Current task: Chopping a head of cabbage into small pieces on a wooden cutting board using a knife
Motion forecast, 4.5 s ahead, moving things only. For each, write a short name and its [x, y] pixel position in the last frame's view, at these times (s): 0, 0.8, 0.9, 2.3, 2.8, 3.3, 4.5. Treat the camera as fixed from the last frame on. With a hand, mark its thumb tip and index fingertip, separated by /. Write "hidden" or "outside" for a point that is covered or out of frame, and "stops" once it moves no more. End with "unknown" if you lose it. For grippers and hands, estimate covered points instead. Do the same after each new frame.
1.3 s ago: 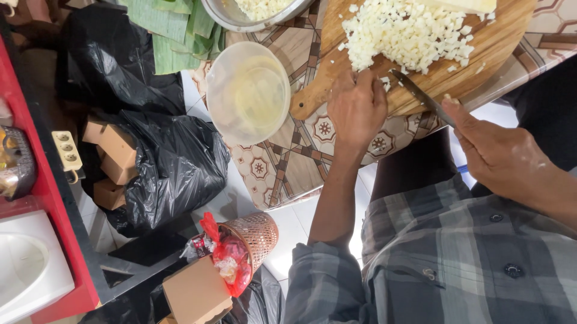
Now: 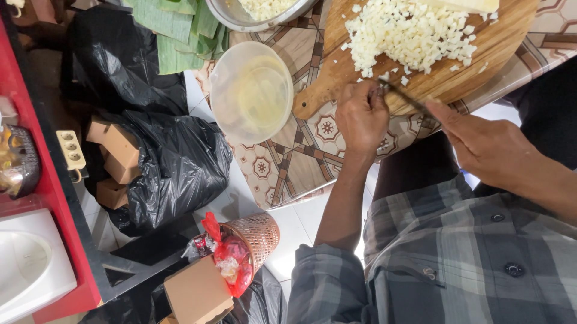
metal kitchen knife: [410, 99] [430, 37] [429, 38] [442, 33] [442, 33] [442, 33] [429, 39]
left hand: [375, 91]/[376, 85] [269, 109]/[299, 114] [266, 114]/[293, 117] [369, 74]/[374, 89] [363, 27]/[365, 16] outside outside
right hand: [451, 134]/[435, 99] [443, 70]/[448, 41] [442, 75]/[442, 50] unknown

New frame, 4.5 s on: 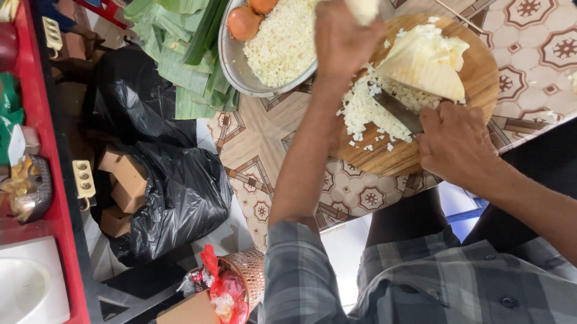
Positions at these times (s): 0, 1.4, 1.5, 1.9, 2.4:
metal kitchen knife: [403, 114] [427, 131] [428, 133] [422, 139] [430, 131]
large cabbage wedge: [426, 63] [423, 63] [422, 66] [416, 60] [301, 32]
small cabbage piece: [362, 10] [304, 22] [304, 22] [304, 22] hidden
left hand: [376, 26]/outside [417, 71]/[419, 39] [412, 76]/[410, 45] [414, 72]/[403, 44] [276, 15]/[265, 7]
right hand: [425, 135]/[428, 117] [460, 158]/[452, 142] [461, 160]/[452, 142] [459, 163]/[449, 146] [463, 155]/[454, 143]

